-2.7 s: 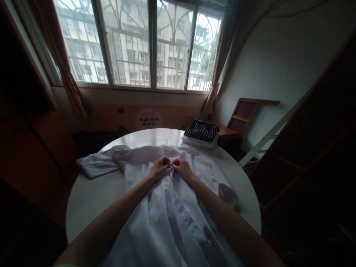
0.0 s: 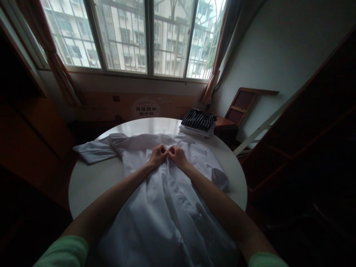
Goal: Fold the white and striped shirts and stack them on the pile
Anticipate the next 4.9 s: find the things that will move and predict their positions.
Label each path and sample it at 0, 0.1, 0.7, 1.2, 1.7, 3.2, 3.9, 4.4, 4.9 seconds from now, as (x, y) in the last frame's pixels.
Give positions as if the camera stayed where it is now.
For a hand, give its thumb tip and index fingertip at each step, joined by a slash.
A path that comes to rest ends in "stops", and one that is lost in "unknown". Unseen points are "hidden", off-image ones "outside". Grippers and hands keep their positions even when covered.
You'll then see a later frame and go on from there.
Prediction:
left hand: (166, 152)/(165, 154) (166, 152)/(165, 153) (167, 152)/(166, 152) (167, 152)/(165, 152) (169, 152)/(165, 151) (164, 157)/(167, 152) (165, 153)/(168, 149) (166, 151)/(168, 147) (165, 147)/(167, 145)
right hand: (169, 152)/(168, 152) (169, 151)/(169, 152) (169, 152)/(169, 152) (169, 153)/(169, 152) (169, 151)/(168, 152) (161, 159)/(164, 160) (162, 168)/(171, 170) (166, 176)/(171, 182) (167, 167)/(174, 175)

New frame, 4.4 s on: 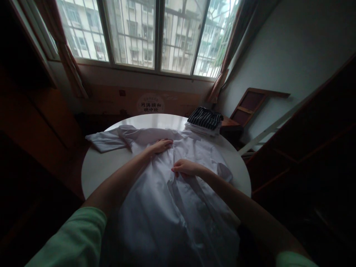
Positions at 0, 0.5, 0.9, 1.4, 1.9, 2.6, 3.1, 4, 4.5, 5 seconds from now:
left hand: (171, 147)/(173, 143) (171, 143)/(172, 141) (171, 152)/(173, 153) (173, 164)/(174, 162) (172, 163)/(173, 163) (172, 162)/(171, 161) (172, 162)/(172, 161) (174, 161)/(170, 160) stops
right hand: (172, 170)/(177, 176) (173, 162)/(179, 169) (178, 159)/(178, 155) (175, 160)/(177, 161) (174, 163)/(177, 163) (176, 164)/(177, 163) (175, 164)/(177, 164) (176, 160)/(176, 160) (176, 162)/(177, 162) (173, 161)/(175, 164)

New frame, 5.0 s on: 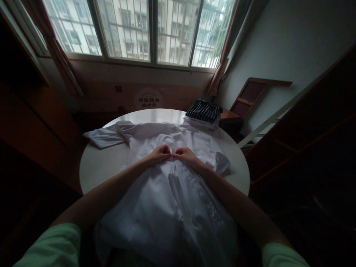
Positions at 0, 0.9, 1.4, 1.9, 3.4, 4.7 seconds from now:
left hand: (173, 155)/(169, 154) (173, 155)/(168, 153) (172, 155)/(168, 154) (171, 156)/(169, 155) (172, 154)/(171, 155) (130, 133)/(125, 139)
right hand: (172, 156)/(174, 159) (174, 152)/(175, 157) (173, 156)/(172, 157) (174, 156)/(172, 158) (175, 153)/(172, 153) (193, 137)/(192, 137)

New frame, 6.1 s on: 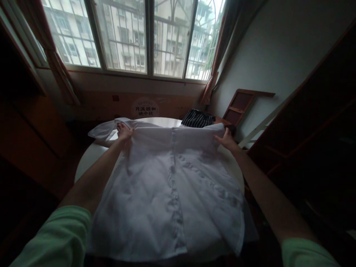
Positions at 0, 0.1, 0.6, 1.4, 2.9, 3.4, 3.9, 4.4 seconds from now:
left hand: (135, 128)/(129, 122) (137, 132)/(129, 125) (154, 154)/(149, 144) (154, 152)/(155, 148) (168, 167)/(168, 166) stops
right hand: (214, 135)/(224, 128) (209, 139)/(217, 131) (181, 173)/(188, 170) (171, 204)/(179, 208) (171, 167)/(173, 161) (170, 165)/(173, 166) stops

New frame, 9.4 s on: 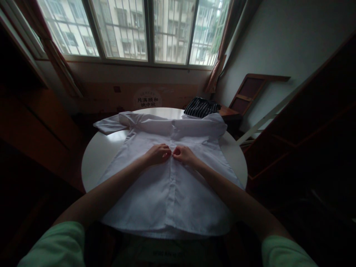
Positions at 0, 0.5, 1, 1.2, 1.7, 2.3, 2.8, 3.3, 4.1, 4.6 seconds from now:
left hand: (169, 155)/(170, 158) (171, 155)/(170, 155) (171, 155)/(170, 155) (171, 155)/(170, 155) (171, 155)/(170, 155) (171, 155)/(170, 155) (168, 152)/(172, 151) stops

